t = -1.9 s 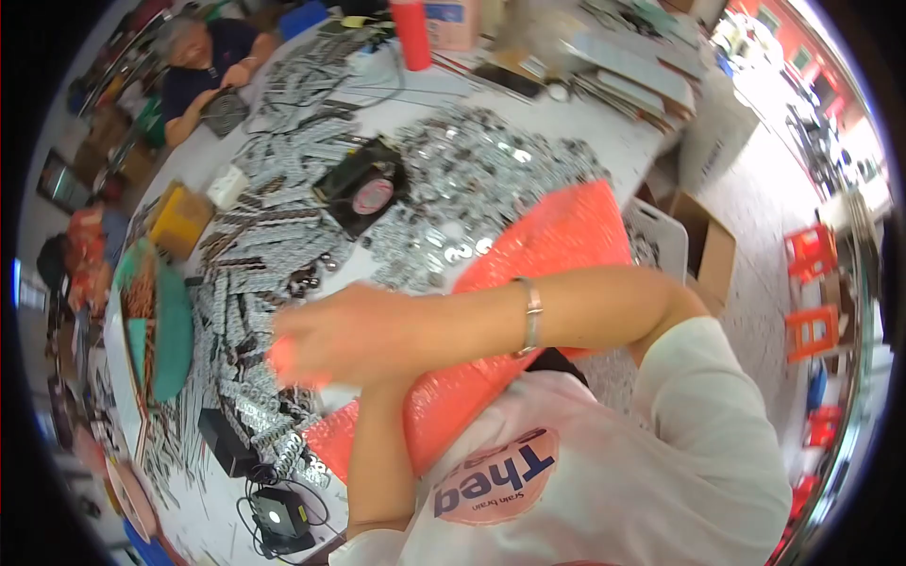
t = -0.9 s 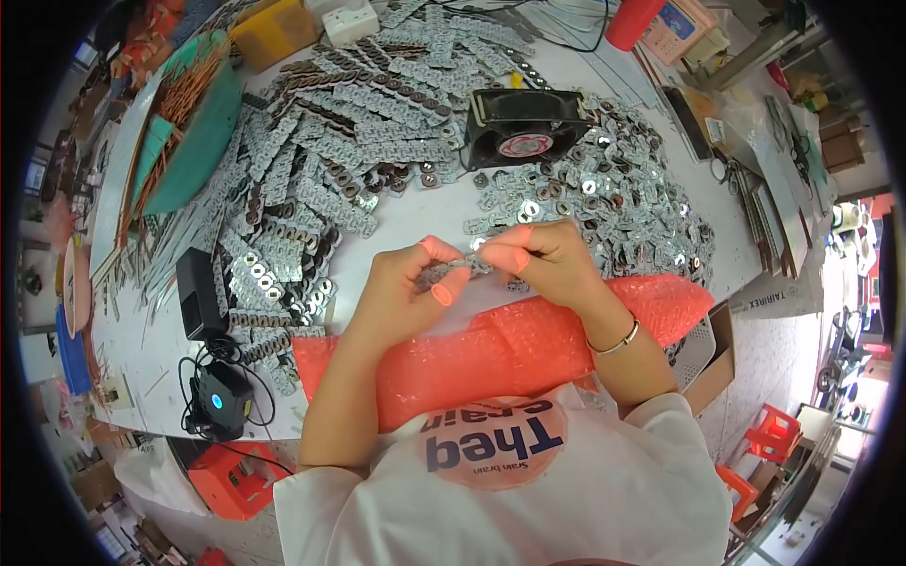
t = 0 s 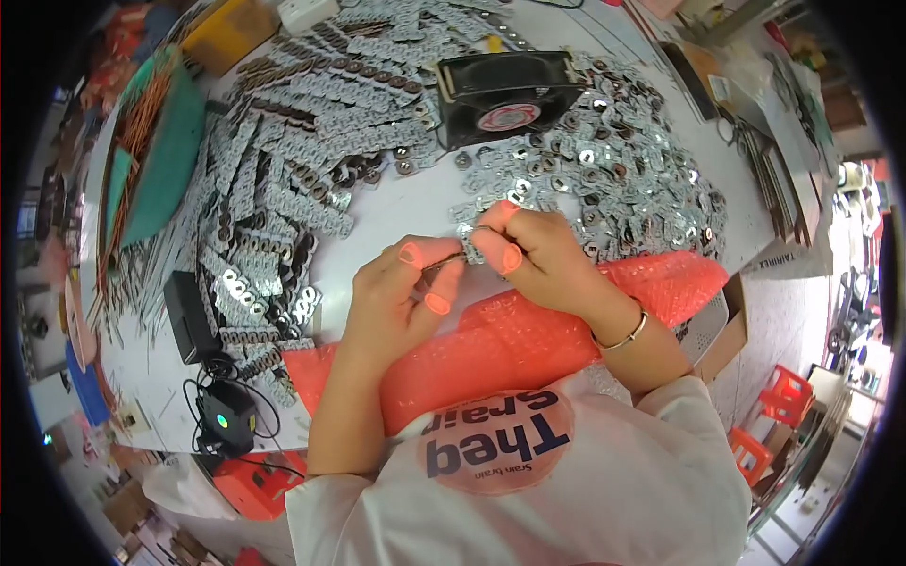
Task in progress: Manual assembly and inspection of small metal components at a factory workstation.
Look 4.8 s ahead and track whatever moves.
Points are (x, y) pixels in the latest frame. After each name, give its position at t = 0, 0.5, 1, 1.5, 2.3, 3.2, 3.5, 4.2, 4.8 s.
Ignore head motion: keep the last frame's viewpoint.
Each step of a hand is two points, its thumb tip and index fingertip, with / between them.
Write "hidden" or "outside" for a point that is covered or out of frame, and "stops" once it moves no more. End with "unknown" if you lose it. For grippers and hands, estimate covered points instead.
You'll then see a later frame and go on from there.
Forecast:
strip of silver metal components: (453, 256) (460, 243) (453, 253) (452, 257) (458, 239) (454, 240) (457, 248) (464, 233) (473, 240)
left hand: (456, 266)/(451, 252) (454, 258)/(451, 238) (464, 258)/(455, 231) (457, 267)/(449, 243) (450, 255)/(445, 237) (455, 249)/(452, 226) (458, 255)/(452, 236) (448, 251)/(439, 228) (460, 244)/(458, 227)
right hand: (478, 245)/(485, 244) (481, 238)/(489, 239) (503, 215)/(501, 219) (492, 249)/(490, 252) (482, 233)/(495, 248) (505, 217)/(505, 229) (487, 244)/(496, 261) (480, 229)/(486, 240) (487, 238)/(493, 233)

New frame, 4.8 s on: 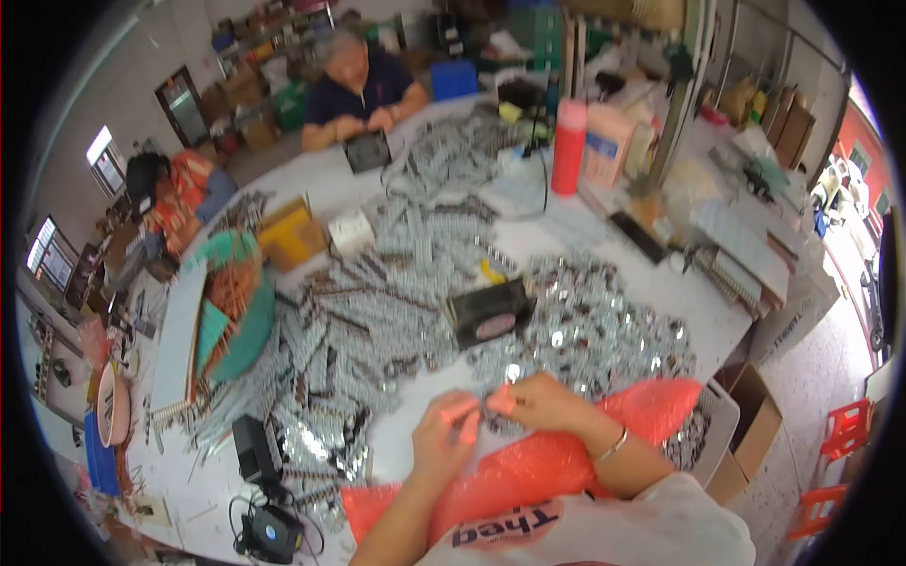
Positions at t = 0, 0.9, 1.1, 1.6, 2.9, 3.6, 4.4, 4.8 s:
strip of silver metal components: (483, 410) (467, 396) (468, 401) (486, 413) (482, 412) (482, 403) (482, 399) (472, 392)
right hand: (492, 407)/(498, 404) (483, 406)/(478, 400) (480, 405)/(487, 407) (493, 405)/(499, 405) (500, 414)/(498, 414) (493, 405)/(493, 411) (487, 399)/(491, 404) (481, 385)/(485, 395)

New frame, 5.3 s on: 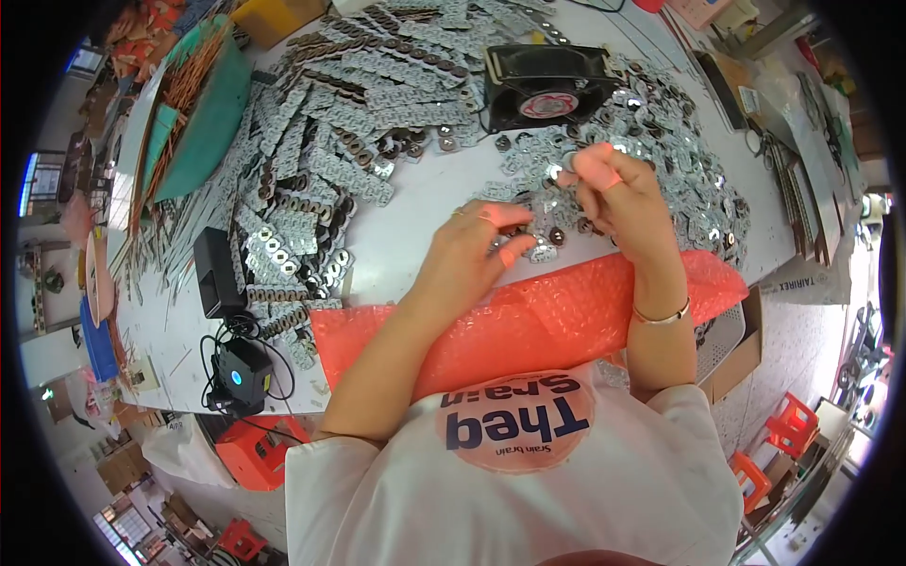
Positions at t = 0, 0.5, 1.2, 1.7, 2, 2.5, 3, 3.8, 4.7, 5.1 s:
strip of silver metal components: hidden hidden (478, 201) (467, 236) (470, 225) (448, 231) (499, 205) (505, 225) (508, 214) (504, 212)
left hand: (527, 243)/(522, 218) (430, 174)/(433, 121) (466, 221)/(461, 196) (455, 239)/(450, 212) (460, 227)/(454, 222) (453, 227)/(450, 215) (499, 214)/(492, 198) (508, 238)/(508, 212) (507, 225)/(504, 205) (496, 224)/(496, 207)
right hand: (581, 156)/(570, 180) (501, 240)/(502, 235) (542, 181)/(530, 187) (491, 229)/(493, 233) (485, 225)/(496, 232) (486, 218)/(489, 219) (527, 199)/(533, 206) (546, 223)/(547, 228) (538, 203)/(540, 213) (525, 208)/(530, 210)

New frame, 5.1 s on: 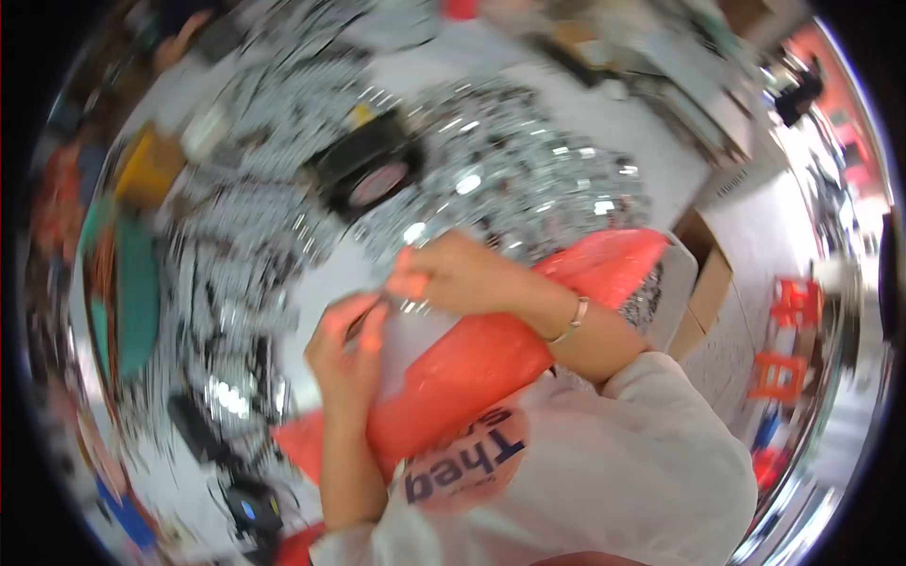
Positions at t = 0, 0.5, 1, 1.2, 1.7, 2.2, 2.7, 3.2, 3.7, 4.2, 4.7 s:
strip of silver metal components: (379, 301) (357, 315) (368, 299) (373, 306) (383, 302) (374, 294) (378, 301) (377, 307) (382, 290) (398, 279) (379, 287)
left hand: (378, 315)/(368, 301) (364, 314)/(348, 299) (366, 318)/(348, 307) (375, 313)/(358, 301) (381, 311)/(371, 299) (375, 304)/(365, 283) (381, 306)/(368, 289) (384, 316)/(365, 301) (375, 309)/(360, 300) (385, 306)/(375, 288) (373, 308)/(359, 294)
right hand: (394, 290)/(404, 285) (388, 298)/(393, 304) (381, 289)/(386, 294) (392, 291)/(400, 290) (393, 273)/(409, 286) (411, 275)/(417, 276) (409, 278)/(412, 288) (395, 279)/(411, 289) (395, 283)/(407, 290) (411, 269)/(425, 273) (414, 282)/(410, 283)

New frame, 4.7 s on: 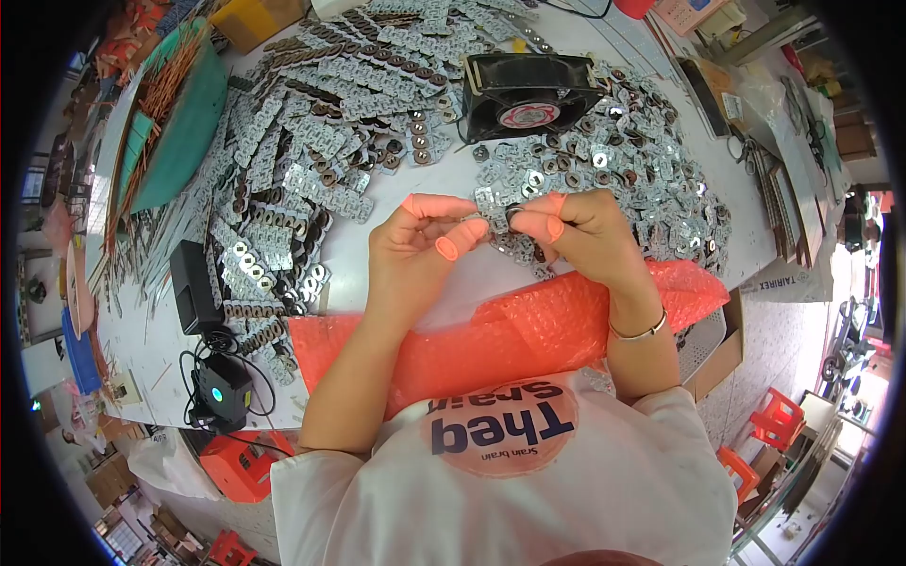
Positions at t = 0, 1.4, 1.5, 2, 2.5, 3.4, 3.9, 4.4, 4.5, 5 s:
strip of silver metal components: (490, 212) (506, 226) (504, 225) (514, 232) (507, 232) (515, 217) hidden hidden hidden hidden
small round metal disc: (514, 214) hidden hidden hidden hidden hidden hidden (462, 299) (463, 294) (477, 287)
left hand: (475, 230)/(466, 209) (485, 241)/(488, 222) (484, 238)/(485, 218) (503, 242)/(507, 220) (500, 245)/(502, 215) (502, 247)/(492, 216) outside unknown
right hand: (527, 223)/(520, 223) (516, 214)/(520, 228) (518, 214)/(522, 230) (537, 230)/(538, 236) (526, 228)/(524, 237) (527, 200)/(525, 218) (470, 294)/(462, 291) (471, 297)/(462, 295) (471, 291)/(464, 288) (476, 284)/(483, 281)

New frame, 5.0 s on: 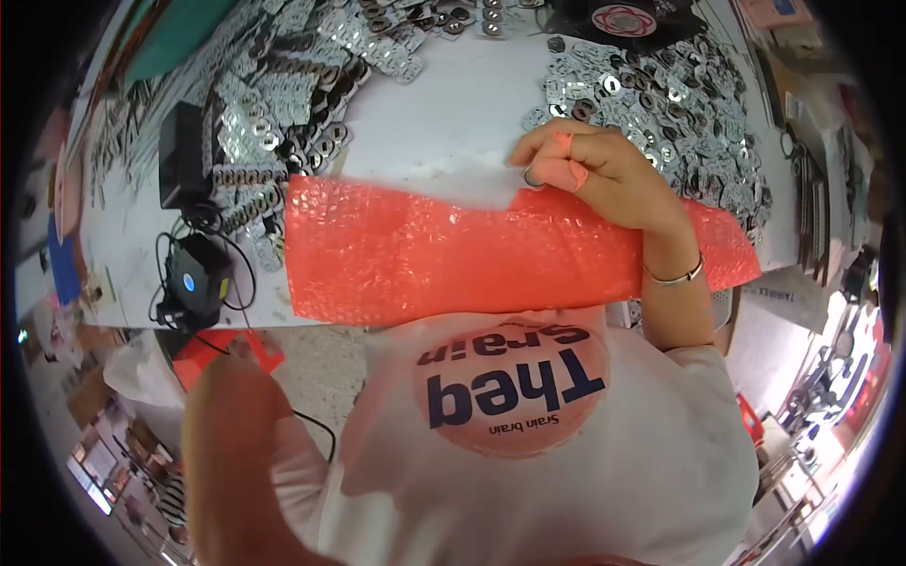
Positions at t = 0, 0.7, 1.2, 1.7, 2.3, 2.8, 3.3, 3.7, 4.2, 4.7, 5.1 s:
red bubble wrap sheet: (503, 258) (488, 324) (493, 325) (501, 304) (572, 279) (535, 273) (506, 282) (510, 272) (553, 250) stops
strip of silver metal components: hidden (299, 203) (299, 203) (344, 157) (737, 108) (752, 316) (327, 193) (752, 253) (528, 91) (538, 109) (457, 64)
small round metal disc: (532, 178) (567, 330) (552, 324) (541, 310) hidden hidden (534, 273) (573, 168) (601, 73) (563, 100) (530, 125)
left hand: outside (273, 266)/(238, 224) (310, 236)/(275, 194) (297, 191)/(289, 157) (749, 123)/(730, 18) (731, 319)/(769, 271) (322, 212)/(275, 194) (735, 274)/(738, 165) (515, 90)/(474, 53) (505, 128)/(504, 95) (458, 55)/(437, 52)
right hand: (535, 174)/(538, 175) (583, 328)/(573, 323) (567, 316)/(561, 316) (551, 307)/(551, 300) (484, 160)/(485, 150) (537, 105)/(527, 118) (538, 281)/(537, 264) (424, 277)/(431, 266) (623, 67)/(595, 72) (588, 83)/(565, 93) (543, 121)/(538, 127)

